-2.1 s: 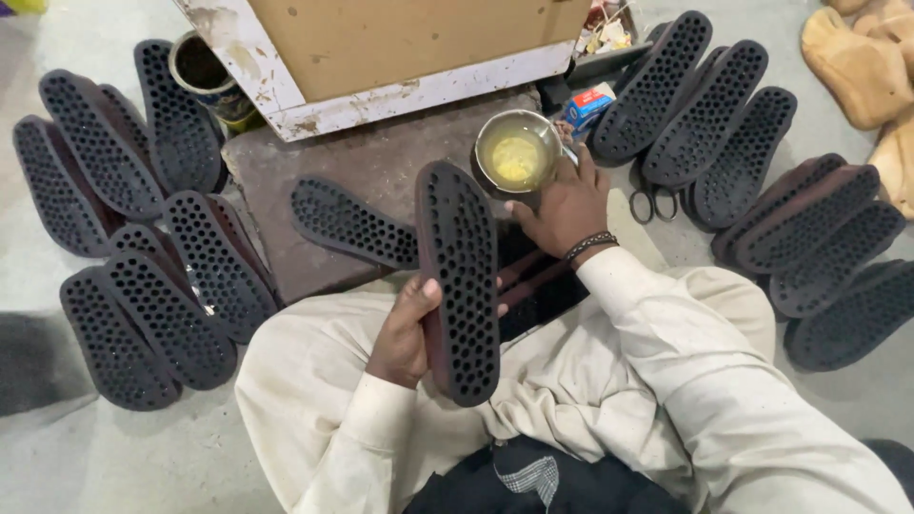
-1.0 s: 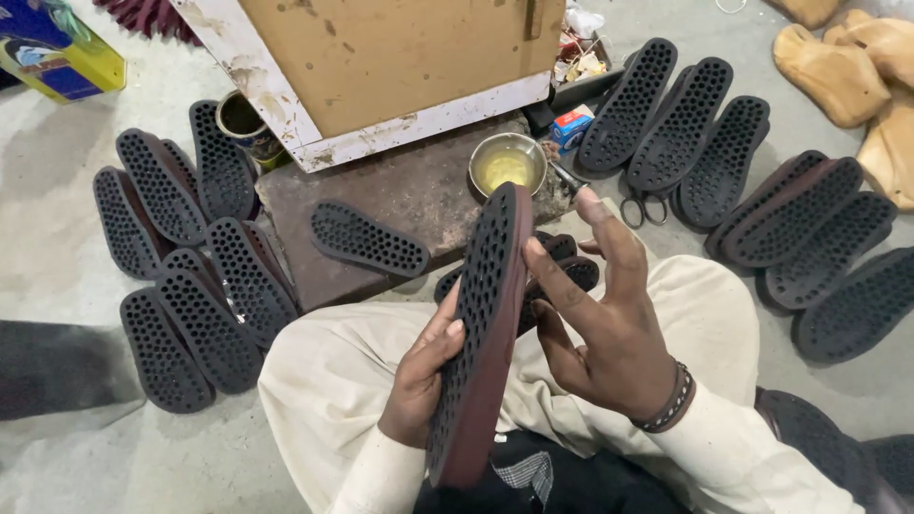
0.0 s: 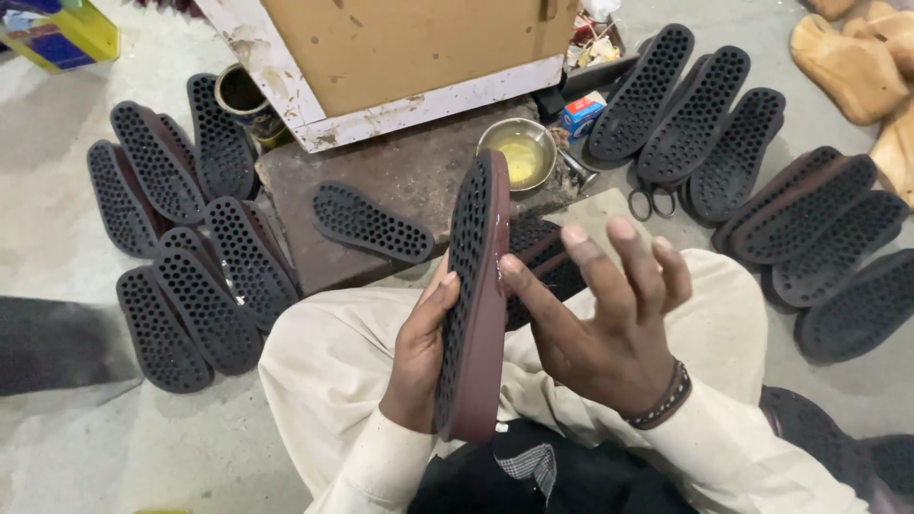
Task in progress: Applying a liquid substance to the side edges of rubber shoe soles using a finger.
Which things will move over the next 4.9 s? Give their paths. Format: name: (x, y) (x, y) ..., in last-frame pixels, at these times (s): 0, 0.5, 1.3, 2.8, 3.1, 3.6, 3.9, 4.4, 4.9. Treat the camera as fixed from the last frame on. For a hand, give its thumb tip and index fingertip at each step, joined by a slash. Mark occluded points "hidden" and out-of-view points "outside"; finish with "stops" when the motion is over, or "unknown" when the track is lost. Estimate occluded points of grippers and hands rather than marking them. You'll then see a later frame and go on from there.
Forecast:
black perforated sole with maroon edge: (476, 296) (470, 287) (456, 275) (443, 238) (433, 247) (439, 273) (465, 297) (454, 329) (439, 309)
left hand: (457, 272)/(476, 228) (448, 265)/(456, 244) (432, 252)/(454, 254) (466, 253)/(448, 215) (447, 268)/(435, 229) (430, 280)/(460, 237) (446, 298)/(486, 250) (427, 326)/(500, 224) (406, 272)/(452, 238)
right hand: (534, 301)/(504, 266) (524, 345)/(482, 343) (502, 337)/(460, 335) (500, 179)/(509, 127) (493, 206)/(521, 169) (510, 196)/(495, 151) (524, 228)/(472, 193) (502, 217)/(461, 208) (483, 307)/(437, 307)

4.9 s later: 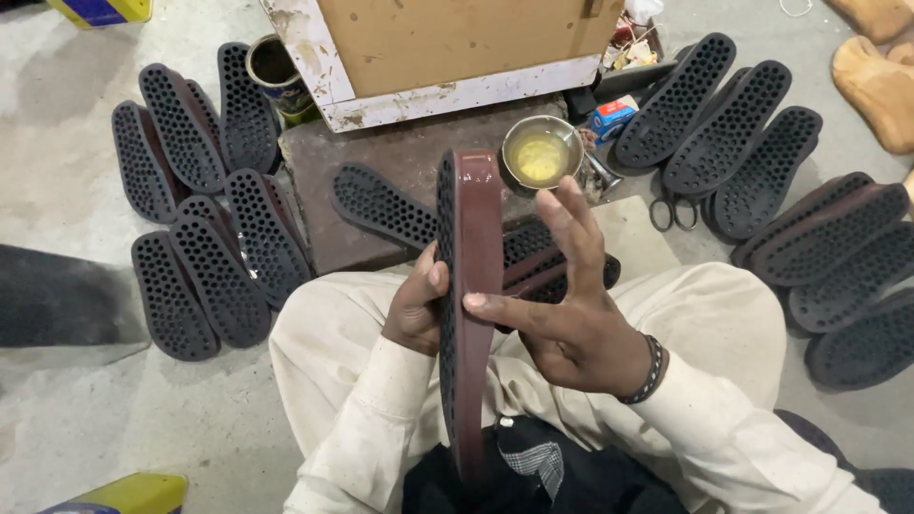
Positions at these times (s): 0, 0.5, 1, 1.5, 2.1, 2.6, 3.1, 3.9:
black perforated sole with maroon edge: (468, 307) (467, 294) (463, 211) (432, 217) (482, 222) (497, 232) (487, 225) (452, 233)
left hand: (441, 267)/(485, 236) (446, 251)/(479, 236) (474, 263)/(475, 253) (435, 265)/(441, 250) (464, 292)/(478, 263) (476, 308)/(501, 267) (467, 295)/(483, 273) (443, 278)/(450, 265)
right hand: (519, 310)/(473, 307) (522, 315)/(477, 296) (506, 246)/(551, 163) (522, 203)/(551, 174) (529, 367)/(525, 230) (569, 459)/(550, 263) (680, 429)/(532, 309) (544, 228)/(565, 173)

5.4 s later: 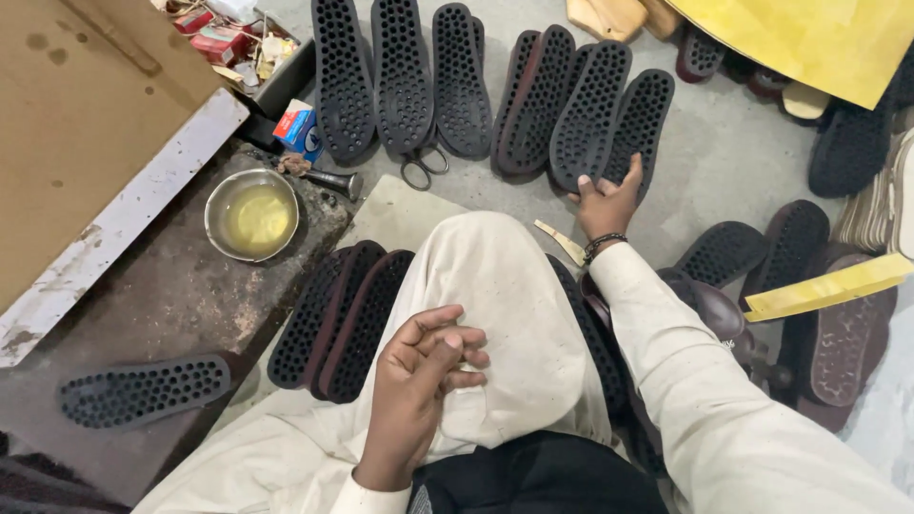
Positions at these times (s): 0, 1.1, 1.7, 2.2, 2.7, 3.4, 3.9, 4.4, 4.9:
black perforated sole with maroon edge: (368, 326) (369, 306) (307, 330) (260, 384) (229, 372) (255, 418) (226, 402) (232, 399) (221, 393)
left hand: (457, 335)/(460, 313) (371, 344)/(329, 309) (293, 374)/(267, 356) (221, 405)/(204, 373) (175, 388)/(195, 351) (174, 471)/(188, 376) (144, 450)/(166, 382) (154, 445)/(173, 374) (154, 417)/(180, 382)
right hand: (586, 174)/(638, 156) (520, 148)/(570, 105) (244, 275)/(244, 230) (285, 263)/(263, 199) (241, 399)/(153, 376) (231, 364)/(140, 350) (249, 435)/(159, 466) (173, 424)/(100, 411) outside

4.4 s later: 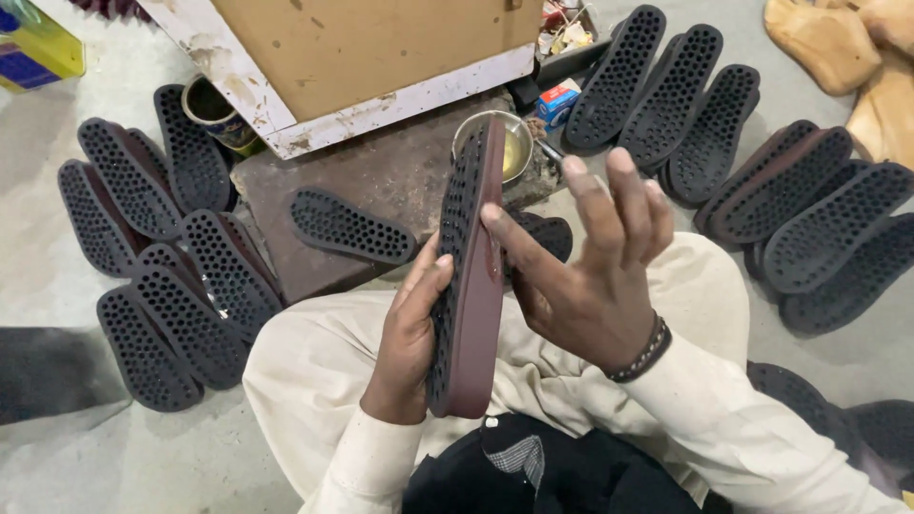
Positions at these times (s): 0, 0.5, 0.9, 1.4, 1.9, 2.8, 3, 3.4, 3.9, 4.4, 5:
black perforated sole with maroon edge: (468, 268) (445, 261) (412, 249) (427, 242) (422, 233) (429, 246) (433, 239) (453, 280) (448, 337) (436, 268) (419, 242)
left hand: (447, 259)/(454, 224) (425, 245)/(441, 234) (390, 238)/(410, 238) (410, 248)/(420, 239) (402, 222)/(429, 221) (392, 243)/(425, 225) (411, 249)/(468, 227) (459, 322)/(447, 266) (416, 302)/(462, 219) (411, 229)/(427, 222) (434, 277)/(426, 270)
right hand: (505, 248)/(485, 208) (484, 346)/(445, 331) (473, 276)/(449, 246) (487, 204)/(514, 155) (453, 341)/(430, 253) (474, 395)/(468, 308) (456, 304)/(487, 242) (457, 284)/(482, 234) (526, 302)/(416, 228) (446, 306)/(461, 193) (486, 205)/(506, 170)

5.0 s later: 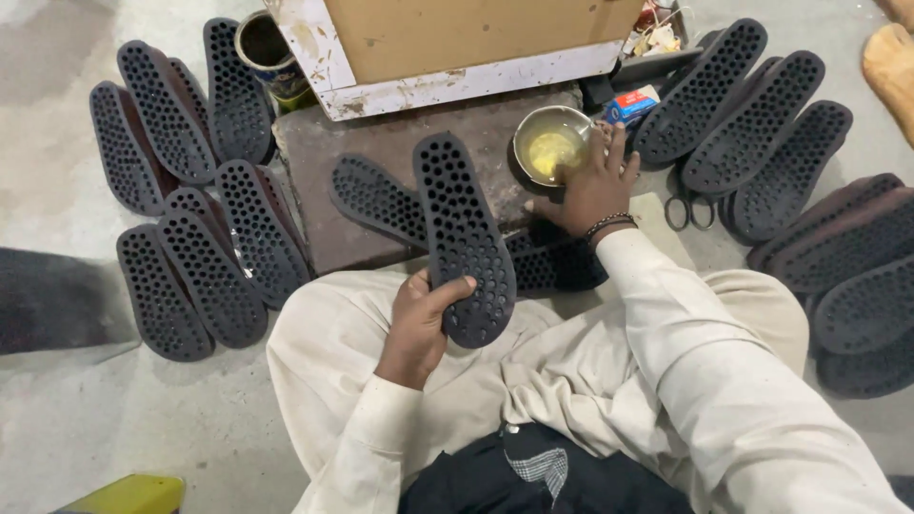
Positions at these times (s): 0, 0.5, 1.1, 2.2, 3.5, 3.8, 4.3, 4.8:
black perforated sole with maroon edge: (464, 240) (451, 247) (504, 294) (486, 266) (511, 220) (725, 189) (910, 245) outside
left hand: (475, 279)/(464, 269) (446, 291)/(453, 281) (490, 372)/(512, 322) (475, 317)/(501, 295) (538, 269)/(526, 251) (643, 309)/(637, 285) (827, 323)/(802, 318) (873, 389)/(867, 358)
right hand: (531, 207)/(557, 174) (536, 229)/(539, 175) (567, 297)/(554, 258) outside/(540, 387) (562, 315)/(624, 224) (744, 300)/(880, 250) (897, 344)/outside (910, 400)/outside

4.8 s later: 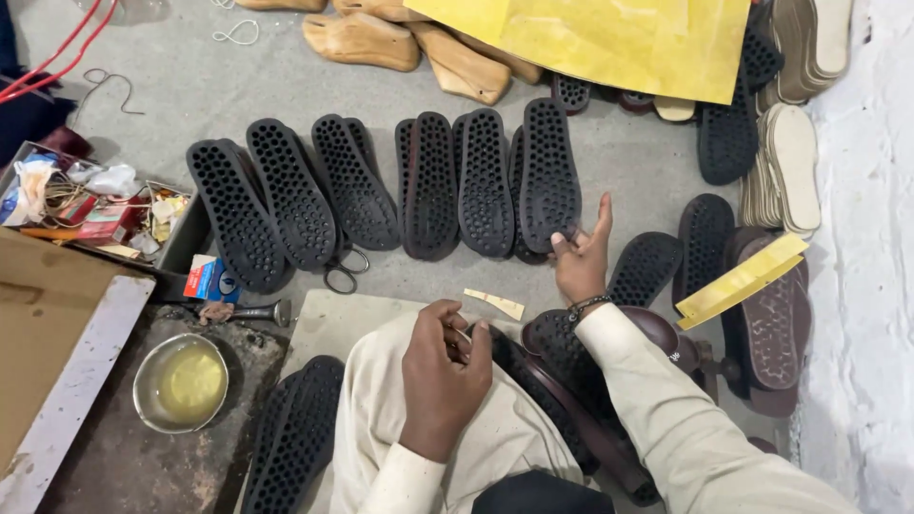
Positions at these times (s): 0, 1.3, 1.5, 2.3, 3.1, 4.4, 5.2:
black perforated sole with maroon edge: (548, 176) (533, 186) stops
black perforated sole with maroon edge: (303, 435) (303, 435) (303, 435) (265, 454) (250, 464) outside outside
left hand: (483, 327)/(461, 308) (478, 336)/(462, 317) (468, 333)/(461, 313) (288, 469)/(246, 455) outside outside outside
right hand: (556, 234)/(608, 197) (540, 247)/(605, 220) (514, 255)/(551, 215) (261, 473)/(220, 444) (208, 486)/(185, 431) outside/(103, 512) outside

